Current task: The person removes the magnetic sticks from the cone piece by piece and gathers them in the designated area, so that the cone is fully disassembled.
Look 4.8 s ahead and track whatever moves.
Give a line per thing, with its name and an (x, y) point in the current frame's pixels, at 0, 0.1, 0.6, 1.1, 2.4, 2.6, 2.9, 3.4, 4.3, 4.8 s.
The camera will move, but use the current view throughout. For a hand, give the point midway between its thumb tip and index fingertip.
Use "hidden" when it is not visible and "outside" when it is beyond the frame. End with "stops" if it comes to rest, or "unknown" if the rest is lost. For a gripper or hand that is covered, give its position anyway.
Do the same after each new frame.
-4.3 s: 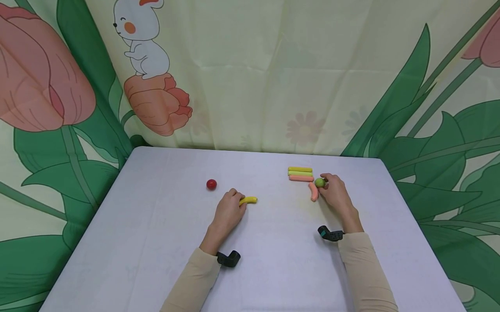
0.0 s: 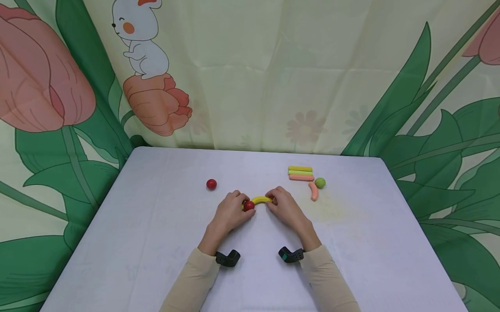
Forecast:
curved yellow magnetic stick: (262, 199) (262, 200) (263, 203) (262, 202) (277, 191) (283, 188) (292, 186) (302, 185) (306, 185) (307, 187)
right hand: (268, 201) (268, 202) (265, 205) (265, 204) (283, 193) (289, 192) (299, 190) (308, 189) (312, 188) (309, 187)

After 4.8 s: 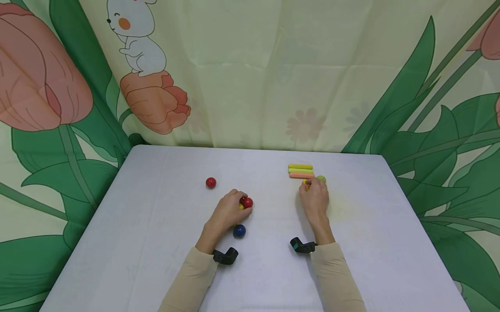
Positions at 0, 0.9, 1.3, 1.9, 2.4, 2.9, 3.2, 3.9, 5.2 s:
red ball: (248, 203) (249, 202) (250, 202) (252, 203) (254, 203) (254, 203) (256, 203) (266, 196) (299, 183)
right hand: (308, 185) (289, 186) (279, 189) (262, 199) (255, 205) (255, 205) (256, 204) (265, 197) (300, 183)

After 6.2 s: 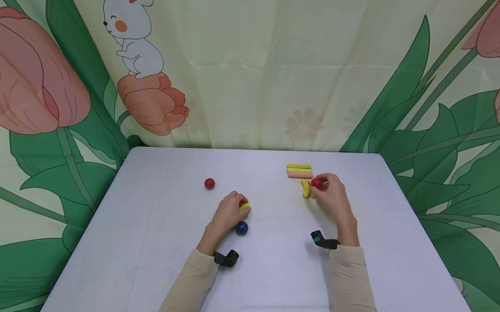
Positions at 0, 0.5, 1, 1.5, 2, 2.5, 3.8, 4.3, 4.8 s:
red ball: (316, 183) (321, 186) stops

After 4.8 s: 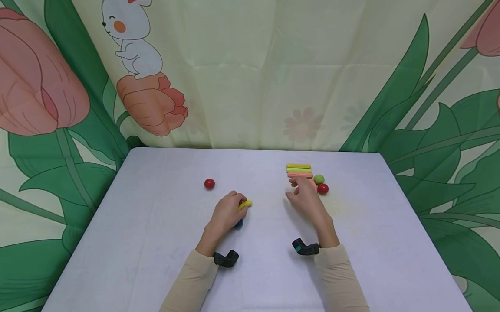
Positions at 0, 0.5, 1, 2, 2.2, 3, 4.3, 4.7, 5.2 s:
curved yellow magnetic stick: (245, 205) (245, 205) (246, 205) (248, 205) (249, 205) (251, 204) (260, 202) stops
dark blue ball: (237, 224) (237, 224) (237, 224) (237, 224) (237, 224) hidden (246, 204) stops
right hand: (291, 188) (279, 193) (268, 199) (256, 206) (255, 206) (260, 205) (264, 204) (264, 203) (266, 201)

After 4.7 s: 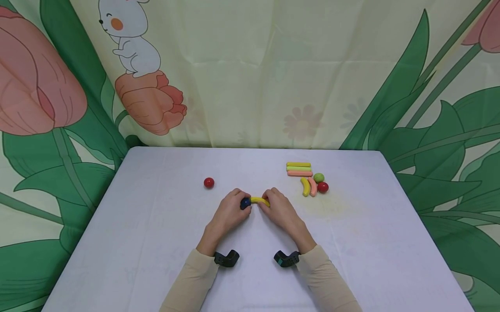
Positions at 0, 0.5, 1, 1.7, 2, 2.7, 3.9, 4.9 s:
curved yellow magnetic stick: (260, 200) (262, 198) (262, 196) (266, 188) (271, 186) (285, 182) (293, 181) (293, 183)
dark blue ball: (245, 203) (244, 203) (244, 202) (244, 202) (244, 201) (244, 201) (230, 192) (225, 189)
left hand: (252, 203) (251, 203) (251, 202) (251, 202) (251, 201) (249, 202) (234, 191) (229, 188)
right hand: (264, 202) (266, 200) (266, 198) (269, 190) (274, 188) (291, 185) (297, 183) (295, 182)

